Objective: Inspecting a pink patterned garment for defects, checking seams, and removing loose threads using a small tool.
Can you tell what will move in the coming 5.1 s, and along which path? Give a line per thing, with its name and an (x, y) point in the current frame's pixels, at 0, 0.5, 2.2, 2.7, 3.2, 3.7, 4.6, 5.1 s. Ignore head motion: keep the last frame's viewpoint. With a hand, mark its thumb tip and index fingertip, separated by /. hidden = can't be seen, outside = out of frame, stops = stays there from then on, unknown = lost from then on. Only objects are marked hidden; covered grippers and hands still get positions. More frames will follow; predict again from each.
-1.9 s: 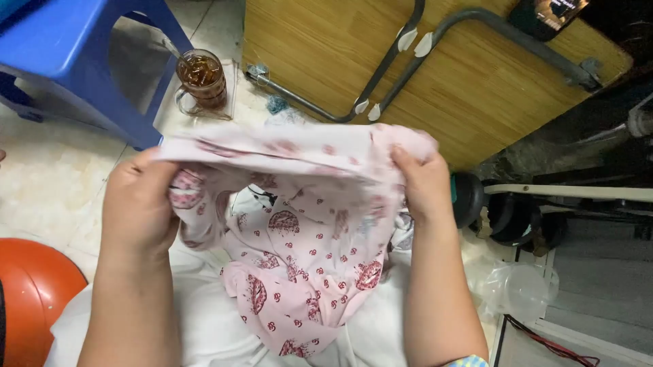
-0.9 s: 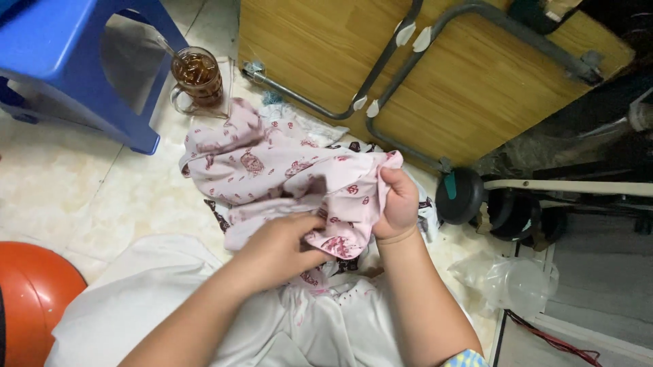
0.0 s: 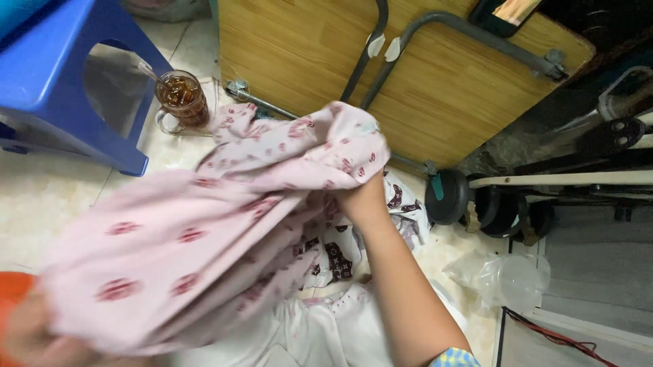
pink patterned garment: (219, 224) (192, 265) (222, 215) (249, 216) (228, 209) (231, 239) (280, 226) (266, 242)
left hand: (93, 325)/(85, 326) (43, 302)/(62, 306) (36, 164)/(68, 152) (156, 174)/(145, 155) (272, 227)/(273, 229) (253, 301)/(284, 284) (192, 212)/(197, 223) (250, 231)/(252, 243)
right hand: (358, 155)/(407, 144) (286, 249)/(276, 237) (356, 182)/(339, 179) (350, 175)/(324, 177) (304, 207)/(258, 193) (288, 283)/(263, 278) (379, 170)/(357, 178) (286, 273)/(274, 234)

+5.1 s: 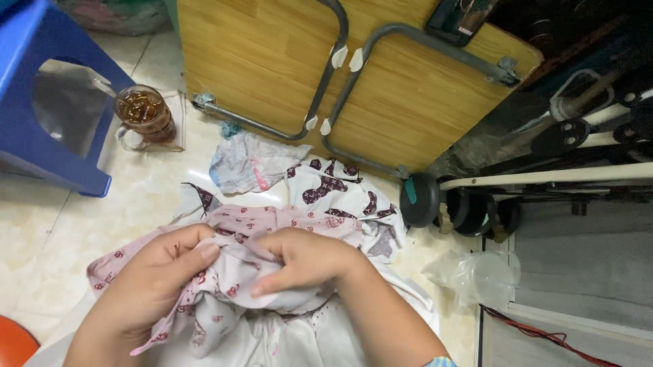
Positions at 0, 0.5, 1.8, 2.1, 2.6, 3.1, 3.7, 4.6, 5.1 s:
pink patterned garment: (240, 260) (226, 265) (234, 259) (233, 260) (233, 259) (223, 253) (212, 249) (228, 255) (251, 274)
small cream-handled seam tool: hidden hidden hidden hidden (155, 225) (137, 268) (133, 254) (86, 206) (213, 258)
left hand: (221, 250)/(223, 262) (159, 226)/(175, 217) (207, 222)/(223, 237) (214, 223)/(228, 238) (194, 216)/(189, 251) (126, 190)/(136, 232) (86, 181)/(107, 222) (133, 188)/(127, 178) (257, 251)/(264, 238)
right hand: (261, 291)/(249, 251) (265, 252)/(264, 249) (300, 236)/(290, 237) (273, 271)/(270, 267) (298, 232)/(307, 254) (303, 247)/(314, 258) (293, 271)/(297, 261) (279, 285)/(264, 282) (308, 271)/(286, 259)

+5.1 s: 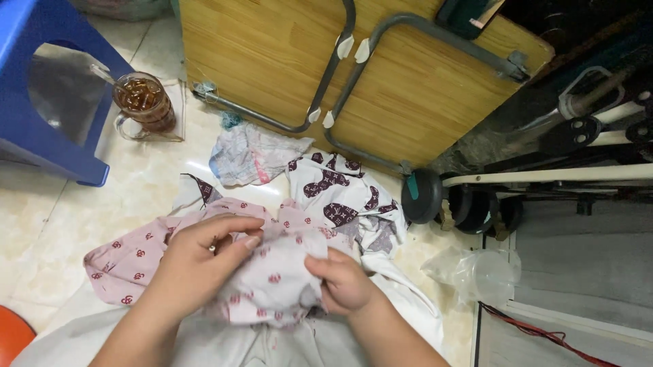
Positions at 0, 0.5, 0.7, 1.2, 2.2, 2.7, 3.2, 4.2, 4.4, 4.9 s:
pink patterned garment: (250, 265) (212, 244) (215, 241) (217, 239) (236, 245) (235, 246) (241, 248) (238, 249) (238, 250) (256, 237)
small cream-handled seam tool: (212, 248) hidden hidden hidden hidden hidden (241, 295) hidden hidden hidden
left hand: (257, 242)/(264, 229) (268, 237)/(281, 228) (263, 231)/(279, 227) (264, 229)/(278, 225) (278, 271)/(288, 239) (231, 236)/(230, 263) (279, 299)/(284, 278) (257, 265)/(269, 266) (257, 269)/(269, 260) (264, 254)/(275, 240)
right hand: (307, 263)/(285, 251) (273, 242)/(270, 254) (266, 240)/(255, 240) (262, 236)/(252, 238) (280, 294)/(263, 275) (287, 215)/(305, 225) (299, 226)/(285, 209) (296, 224)/(260, 231) (291, 238)/(270, 240) (356, 212)/(335, 196)

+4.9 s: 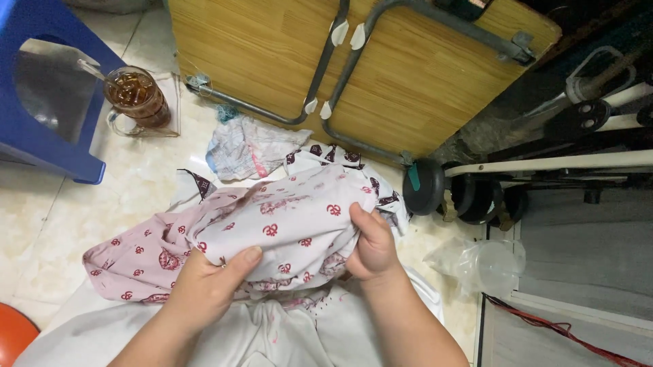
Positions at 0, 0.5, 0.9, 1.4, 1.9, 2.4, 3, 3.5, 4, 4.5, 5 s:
pink patterned garment: (250, 234) (254, 232) (254, 230) (259, 228) (225, 229) (230, 222) (234, 221) (233, 224) (242, 235) (245, 222) (243, 220)
small cream-handled seam tool: hidden hidden hidden hidden hidden (232, 261) (216, 251) (225, 261) (214, 251) (245, 258) (241, 251)
left hand: (257, 252)/(269, 237) (238, 234)/(243, 244) (241, 227)/(226, 258) (217, 226)/(215, 207) (282, 250)/(277, 236) (269, 253)/(267, 254) (254, 242)/(260, 226) (265, 256)/(272, 227) (225, 215)/(223, 194) (256, 235)/(265, 209) (251, 229)/(268, 211)
right hand: (352, 207)/(331, 191) (364, 198)/(342, 186) (368, 202)/(347, 192) (332, 225)/(323, 223) (300, 245)/(299, 257) (293, 244)/(285, 253) (297, 234)/(288, 225) (278, 251)/(272, 239) (311, 226)/(300, 214) (332, 206)/(319, 203) (332, 207)/(318, 203)

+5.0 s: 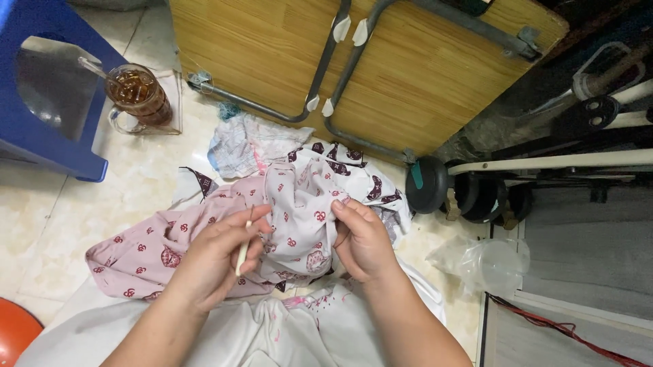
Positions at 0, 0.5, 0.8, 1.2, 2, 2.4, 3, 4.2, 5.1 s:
pink patterned garment: (245, 219) (238, 219) (234, 222) (235, 219) (239, 218) (235, 221) (229, 226) (236, 239) (235, 240)
small cream-handled seam tool: (243, 250) (270, 238) (282, 241) (280, 238) (285, 250) (293, 261) (289, 263) (166, 220) (247, 270)
left hand: (253, 229)/(270, 210) (268, 243)/(284, 220) (271, 252)/(286, 233) (266, 246)/(280, 233) (276, 253)/(291, 246) (276, 262)/(292, 258) (278, 263)/(291, 264) (190, 201)/(199, 195) (282, 273)/(286, 237)
right hand: (334, 206)/(320, 202) (333, 209)/(319, 213) (330, 211)/(316, 218) (330, 211)/(317, 218) (304, 233)/(299, 223) (295, 241)/(293, 230) (287, 247)/(285, 242) (288, 263)/(282, 254) (307, 238)/(303, 223)

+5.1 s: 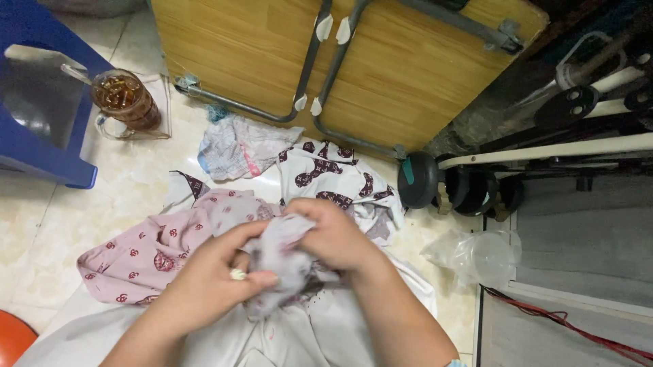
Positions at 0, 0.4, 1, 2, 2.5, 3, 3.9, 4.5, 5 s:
pink patterned garment: (225, 245) (234, 236) (266, 227) (236, 235) (233, 238) stops
small cream-handled seam tool: (238, 274) (188, 263) (166, 302) (198, 271) (207, 261) (192, 251) (263, 262) (269, 260) (268, 261)
left hand: (273, 276)/(276, 240) (234, 253)/(235, 268) (224, 294)/(220, 275) (237, 253)/(235, 254) (242, 249)/(244, 249) (232, 233)/(233, 237) (262, 276)/(267, 237) (269, 278)/(271, 244) (270, 276)/(271, 245)
right hand: (297, 240)/(292, 225) (299, 203)/(317, 216) (383, 231)/(326, 180) (307, 225)/(297, 204) (300, 232)/(294, 199) (302, 236)/(282, 219) (300, 240)/(298, 214) (303, 241)/(307, 205) (300, 240)/(308, 199)

